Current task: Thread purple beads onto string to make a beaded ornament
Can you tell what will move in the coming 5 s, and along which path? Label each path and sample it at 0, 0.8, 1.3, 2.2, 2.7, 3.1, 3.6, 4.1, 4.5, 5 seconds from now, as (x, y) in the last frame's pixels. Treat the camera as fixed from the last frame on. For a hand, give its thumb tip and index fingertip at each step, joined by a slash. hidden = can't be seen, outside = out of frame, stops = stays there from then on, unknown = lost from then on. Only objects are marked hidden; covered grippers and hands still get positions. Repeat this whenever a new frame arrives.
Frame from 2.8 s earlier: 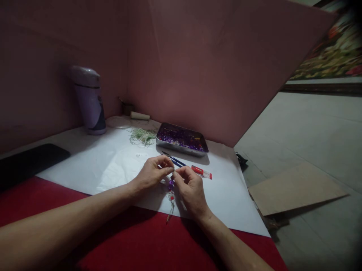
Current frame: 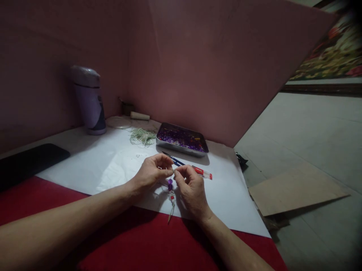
left hand: (175, 173)/(172, 164) (176, 172)/(172, 164) (177, 171)/(172, 164) (174, 171)/(171, 163) (174, 171)/(171, 163) (175, 171)/(172, 164) (174, 172)/(175, 171) (173, 172)/(173, 174) (173, 169)/(176, 170) (174, 170)/(176, 172)

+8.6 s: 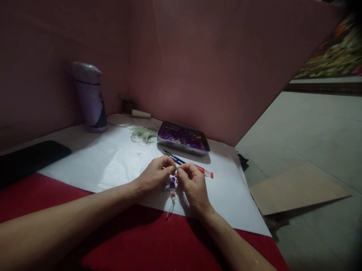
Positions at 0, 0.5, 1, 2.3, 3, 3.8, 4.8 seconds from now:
purple beaded string ornament: (173, 189) (172, 188) (171, 184) (173, 190) (172, 190) (176, 185) (179, 181)
left hand: (177, 167)/(175, 170) (177, 169)/(175, 171) (176, 165)/(171, 166) (175, 166)/(171, 159) (172, 166)/(168, 157) (168, 188)/(169, 189) (170, 155)/(170, 154)
right hand: (178, 168)/(178, 172) (178, 169)/(177, 173) (172, 173)/(172, 178) (173, 175)/(173, 182) (173, 177)/(173, 182) (183, 172)/(181, 177) (181, 166)/(180, 166)

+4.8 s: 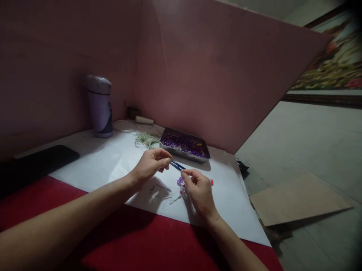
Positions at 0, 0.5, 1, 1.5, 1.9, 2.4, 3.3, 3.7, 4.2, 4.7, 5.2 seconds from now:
left hand: (174, 161)/(173, 160) (177, 168)/(177, 169) (177, 168)/(175, 174) (178, 168)/(173, 177) (178, 170)/(173, 178) (177, 170)/(174, 178) (177, 171)/(173, 179) (172, 160)/(168, 171) (172, 140)/(175, 141) (185, 142)/(183, 142) (186, 145)/(185, 142)
right hand: (183, 173)/(182, 172) (177, 178)/(176, 183) (178, 177)/(178, 182) (178, 178)/(177, 183) (176, 178)/(173, 173) (177, 178)/(177, 182) (177, 178)/(177, 182) (179, 177)/(180, 183) (178, 177)/(176, 183) stops

